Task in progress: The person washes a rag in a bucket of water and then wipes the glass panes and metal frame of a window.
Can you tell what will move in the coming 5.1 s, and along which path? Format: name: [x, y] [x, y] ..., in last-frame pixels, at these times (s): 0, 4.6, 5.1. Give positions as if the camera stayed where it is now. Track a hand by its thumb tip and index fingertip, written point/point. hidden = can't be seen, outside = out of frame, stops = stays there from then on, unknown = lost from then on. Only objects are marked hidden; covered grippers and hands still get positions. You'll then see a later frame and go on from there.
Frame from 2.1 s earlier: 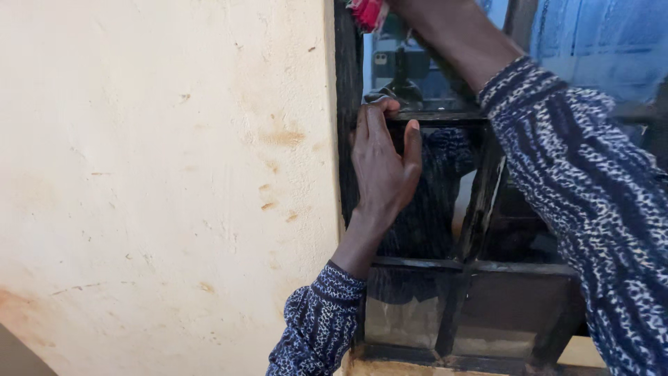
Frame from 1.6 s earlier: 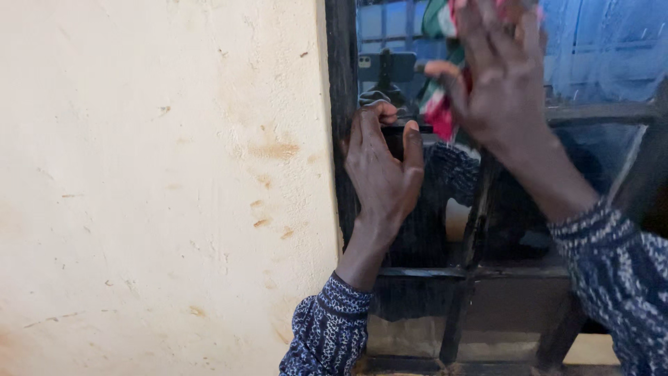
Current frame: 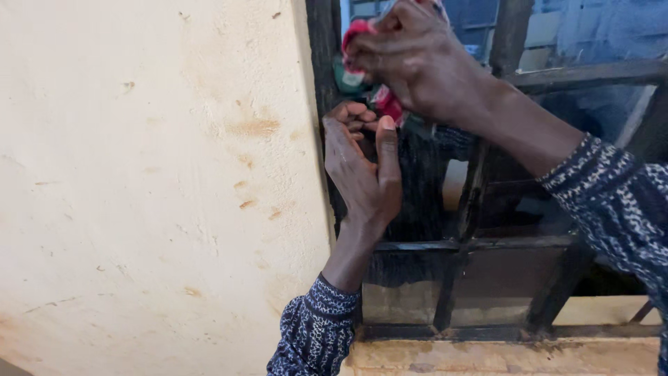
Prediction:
left hand: [388, 118]/[362, 111] [386, 129]/[370, 96] [387, 125]/[363, 86]

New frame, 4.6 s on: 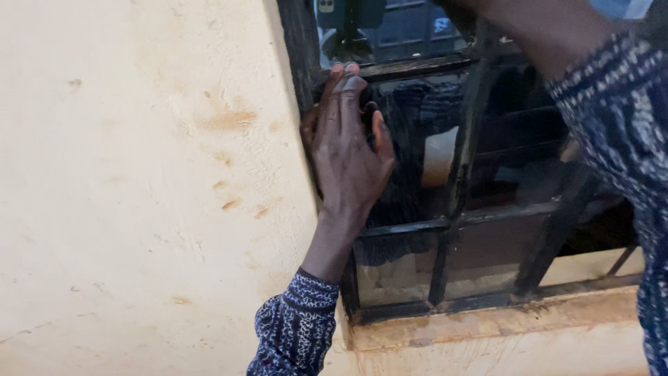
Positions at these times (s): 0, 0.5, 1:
left hand: [375, 113]/[357, 77] [377, 108]/[349, 65] [378, 112]/[351, 69]

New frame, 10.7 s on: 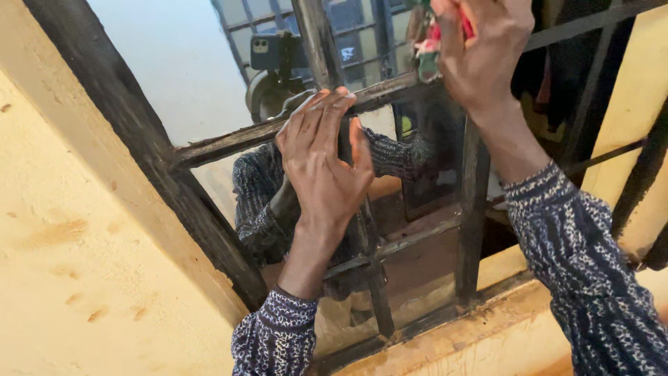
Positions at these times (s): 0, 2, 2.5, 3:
red, green and white rag: [436, 37] hidden hidden [424, 47]
left hand: [355, 126]/[349, 95] [340, 127]/[335, 99] [338, 126]/[331, 92] [337, 127]/[328, 95]

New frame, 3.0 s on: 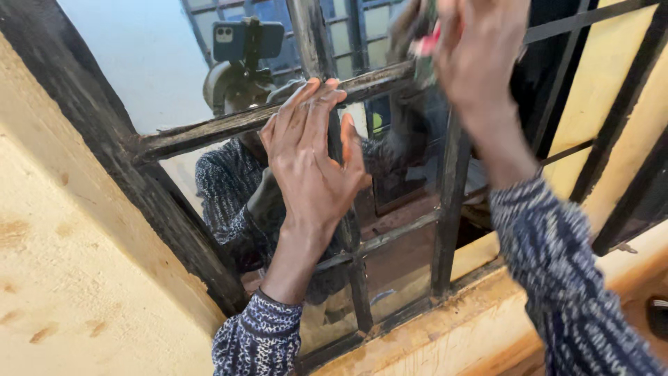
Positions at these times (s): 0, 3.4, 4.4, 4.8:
red, green and white rag: [428, 44] [297, 67] [422, 106] [430, 112]
left hand: [344, 124]/[337, 89] [299, 144]/[287, 115] [376, 245]/[369, 225] [382, 243]/[377, 226]
right hand: [441, 20]/[453, 11] [313, 68]/[306, 52] [417, 101]/[424, 86] [431, 106]/[440, 90]

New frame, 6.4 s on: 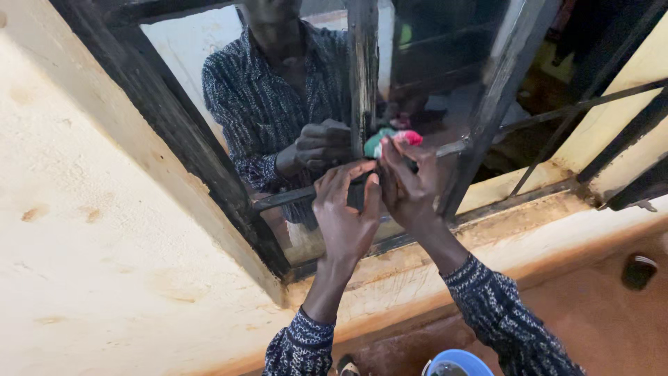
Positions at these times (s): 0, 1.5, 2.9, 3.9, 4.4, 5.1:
red, green and white rag: [391, 142] [399, 9] outside [434, 151] [306, 11] [399, 288]
left hand: [375, 177]/[369, 167] [401, 178]/[398, 165] [388, 170]/[386, 158] [366, 183]/[362, 173] [297, 202]/[283, 190] [407, 284]/[405, 269]
right hand: [383, 154]/[386, 134] outside outside [433, 143]/[439, 137] [300, 38]/[310, 6] [403, 287]/[401, 266]

